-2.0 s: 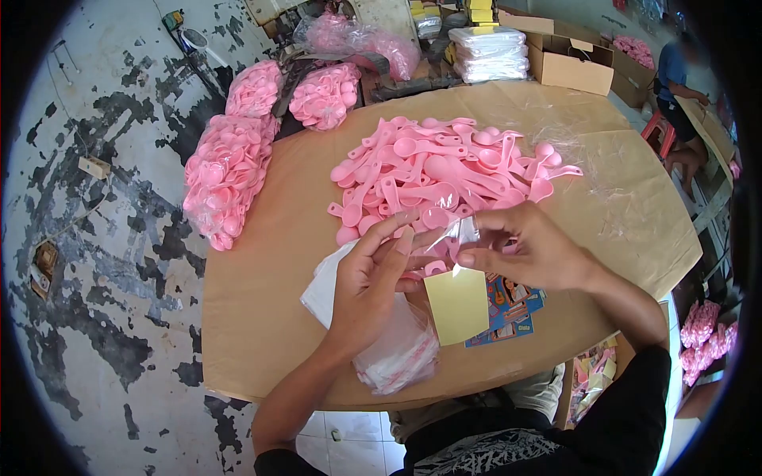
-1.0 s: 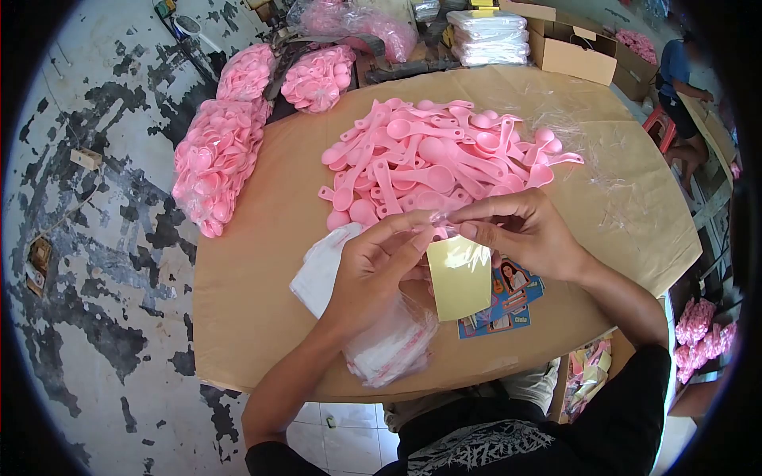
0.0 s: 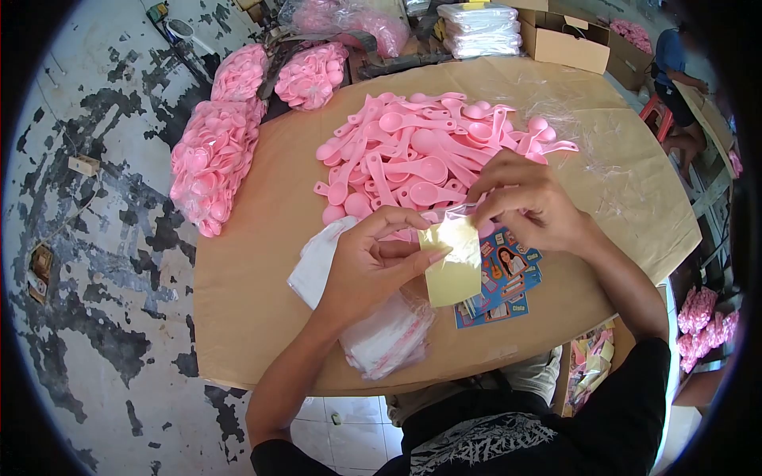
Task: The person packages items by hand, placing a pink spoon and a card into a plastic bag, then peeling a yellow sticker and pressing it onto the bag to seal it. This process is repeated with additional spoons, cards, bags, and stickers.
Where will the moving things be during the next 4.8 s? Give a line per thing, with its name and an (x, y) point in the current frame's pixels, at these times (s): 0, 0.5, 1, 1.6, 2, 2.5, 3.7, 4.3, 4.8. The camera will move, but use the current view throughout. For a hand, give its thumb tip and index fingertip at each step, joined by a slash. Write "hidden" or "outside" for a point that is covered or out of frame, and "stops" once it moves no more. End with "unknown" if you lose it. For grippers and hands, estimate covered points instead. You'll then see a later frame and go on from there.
clear packet with yellow-backed card and pink spoon: (451, 257) (604, 236) hidden hidden hidden hidden hidden hidden hidden
clear plastic bag: hidden hidden (365, 304) (365, 304) (365, 304) (363, 304) (358, 247) (325, 242) (324, 241)
blue picture card with yellow back: hidden (498, 271) (498, 271) (498, 271) (498, 271) (498, 271) (497, 265) (451, 192) (401, 205)
left hand: (434, 254)/(426, 226) (377, 258)/(379, 225) (351, 337)/(349, 301) (346, 341)/(348, 326) (347, 342)/(348, 329) (346, 342)/(348, 328) (365, 210)/(378, 198) (337, 207)/(354, 199) (342, 211)/(348, 191)
right hand: (495, 209)/(476, 212) (626, 227)/(624, 186) (624, 283)/(622, 265) (394, 302)/(397, 272) (393, 293)/(386, 264) (406, 287)/(406, 275) (510, 273)/(492, 233) (459, 206)/(450, 193) (420, 221)/(399, 203)

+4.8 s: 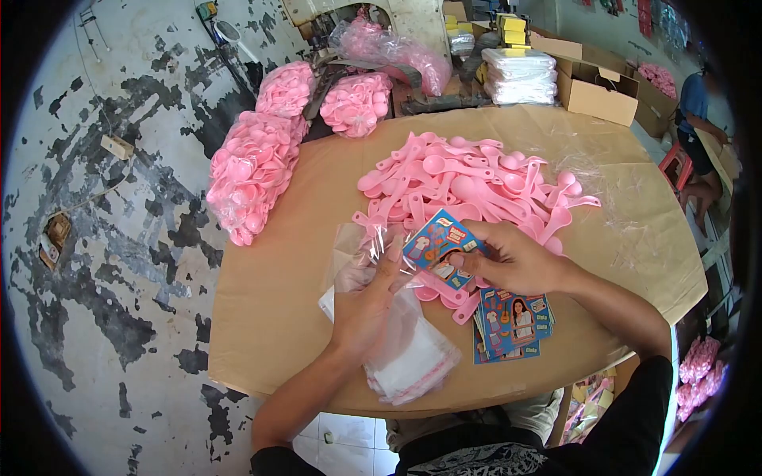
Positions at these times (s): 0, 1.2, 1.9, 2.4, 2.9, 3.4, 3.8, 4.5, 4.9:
clear plastic bag: (367, 271) (423, 297) (390, 261) (396, 269) (416, 273) (510, 211) (475, 275) (476, 297) (474, 307)
blue picture card with yellow back: (444, 249) (408, 299) (366, 263) (367, 276) (391, 280) (509, 219) (487, 299) (481, 317) (477, 328)
pink plastic spoon: hidden hidden (560, 190) (481, 256) (446, 277) (508, 223) (460, 262) (466, 279) (466, 286)
left hand: (391, 248)/(395, 228) (451, 318)/(430, 260) (391, 262)/(377, 223) (409, 278)/(389, 232) (429, 282)/(412, 234) (447, 286)/(409, 216) (502, 290)/(507, 258) (453, 243)/(465, 230) (458, 261)/(466, 241)
right hand: (458, 265)/(440, 246) (474, 285)/(479, 285) (560, 198)/(561, 193) (503, 265)/(484, 255) (487, 265)/(479, 250) (544, 173)/(542, 185) (499, 195)/(485, 176) (476, 232)/(472, 216) (478, 241)/(480, 226)

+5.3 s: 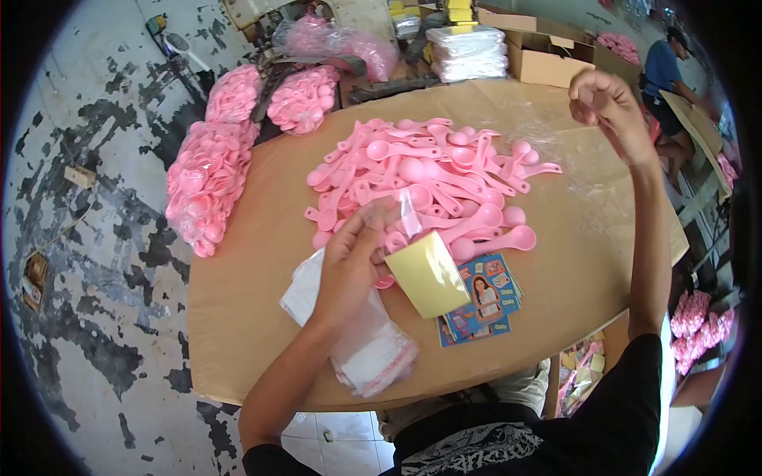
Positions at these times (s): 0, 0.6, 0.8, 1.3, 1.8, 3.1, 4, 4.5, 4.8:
clear plastic bag: (420, 259) (447, 262) (449, 258) (455, 269) (450, 273) hidden hidden hidden hidden
blue picture card with yellow back: (427, 275) (453, 281) (454, 280) (456, 282) (451, 283) hidden hidden hidden hidden
pink plastic spoon: (398, 243) (428, 244) (436, 235) (439, 239) (438, 238) hidden hidden hidden hidden
clear plastic bag: hidden hidden hidden hidden hidden (351, 328) (396, 273) (366, 239) (341, 255)
blue picture card with yellow back: (481, 296) (481, 296) (481, 296) (481, 296) (481, 296) (481, 296) (481, 296) (478, 296) (448, 224)
left hand: (378, 214)/(395, 200) (412, 230)/(428, 219) (415, 230)/(431, 214) (420, 235)/(432, 220) (411, 250)/(427, 243) (354, 374)/(348, 346) (348, 367)/(347, 348) (365, 205)/(386, 195) (347, 217)/(361, 205)
right hand: (576, 108)/(563, 104) (471, 253)/(458, 232) (466, 245)/(457, 229) (476, 237)/(460, 226) (494, 234)/(476, 240) (393, 333)/(405, 313) (414, 258)/(405, 249) (491, 269)/(490, 253) (475, 234)/(471, 227)

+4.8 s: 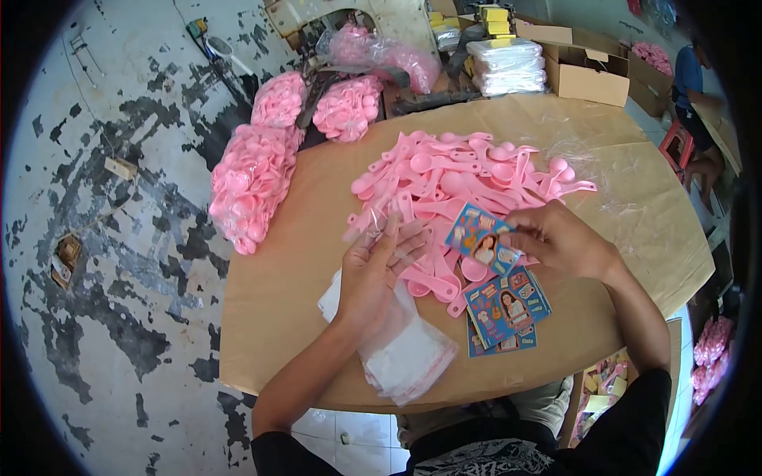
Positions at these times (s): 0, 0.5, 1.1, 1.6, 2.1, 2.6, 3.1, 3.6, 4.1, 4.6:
clear plastic bag: (381, 262) (383, 285) (420, 263) (397, 258) (406, 259) (386, 251) (467, 222) (441, 250) (443, 275) (455, 296)
blue picture card with yellow back: (485, 238) (452, 258) (432, 261) (363, 260) (372, 259) (358, 253) (432, 232) (442, 261) (454, 302) (465, 315)
pink plastic spoon: hidden hidden hidden (499, 262) (498, 256) (496, 235) (509, 226) (436, 258) (431, 279) (439, 282)
left hand: (389, 226)/(403, 215) (401, 238)/(411, 222) (415, 248)/(431, 219) (404, 263)/(388, 225) (407, 260)/(393, 222) (382, 247)/(374, 213) (418, 261)/(409, 215) (465, 295)/(441, 234) (427, 273)/(442, 239) (405, 264)/(428, 239)
right hand: (509, 249)/(506, 242) (476, 263)/(467, 258) (471, 268)/(460, 262) (505, 246)/(499, 234) (508, 248)/(500, 233) (521, 211)/(499, 234) (535, 209)/(518, 209) (450, 227)/(459, 222) (441, 216)/(436, 204) (435, 247)/(424, 233)

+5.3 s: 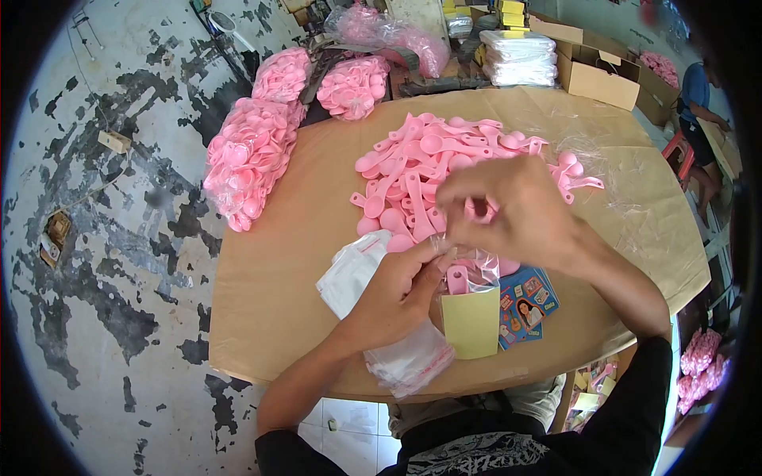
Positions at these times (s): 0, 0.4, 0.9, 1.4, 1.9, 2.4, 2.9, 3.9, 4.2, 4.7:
clear plastic bag: (469, 302) (462, 278) (470, 286) (474, 289) (485, 281) (486, 288) (485, 289) hidden hidden hidden
blue picture card with yellow back: (470, 324) (465, 296) (474, 304) (477, 306) (486, 301) (486, 304) (484, 299) hidden hidden hidden
pink plastic spoon: (457, 281) (445, 253) (456, 260) (458, 264) (472, 258) (468, 255) (470, 254) hidden hidden hidden
clear plastic bag: hidden hidden hidden hidden hidden hidden hidden (392, 317) (397, 318) (461, 340)
left hand: (445, 268)/(461, 238) (430, 230)/(440, 209) (442, 234)/(456, 221) (442, 239)/(463, 234) (452, 248)/(467, 232) (457, 249)/(470, 235) (455, 263)/(465, 257) (385, 364)/(388, 340) (385, 369)/(389, 350) (424, 340)/(430, 303)
right hand: (462, 209)/(457, 202) (627, 147)/(619, 137) (624, 172)/(614, 154) (629, 154)/(620, 140) (499, 260)/(483, 238) (509, 253)/(492, 237) (531, 250)/(516, 257) (434, 331)/(446, 310) (432, 304)/(433, 296) (498, 326)/(493, 313)

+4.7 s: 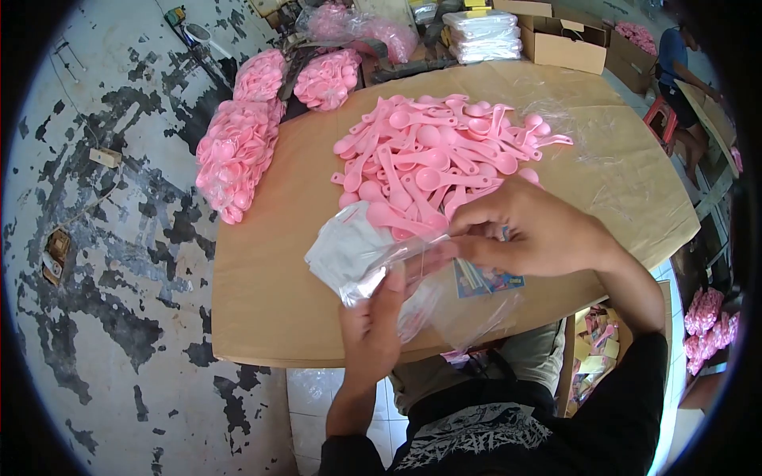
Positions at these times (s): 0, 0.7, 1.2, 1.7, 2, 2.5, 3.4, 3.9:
clear plastic bag: (435, 280) (390, 285) (354, 273) (379, 278) (441, 262) (456, 303) (436, 287) (540, 215)
blue picture card with yellow back: hidden (490, 236) (461, 250) (457, 254) (461, 254) (420, 319) (399, 295) (508, 228)
pink plastic spoon: (511, 195) (511, 195) (511, 195) (511, 195) (511, 195) (511, 195) (518, 258) (530, 237)
left hand: (397, 278)/(402, 248) (381, 273)/(373, 238) (385, 264)/(377, 235) (432, 255)/(419, 229) (472, 266)/(456, 227) (494, 312)/(457, 280) (440, 299)/(408, 255) (510, 309)/(444, 229)
right hand: (461, 254)/(458, 247) (500, 229)/(493, 210) (476, 257)/(463, 248) (480, 261)/(466, 251) (486, 259)/(479, 251) (499, 235)/(496, 232) (541, 254)/(530, 239) (588, 193)/(601, 188)

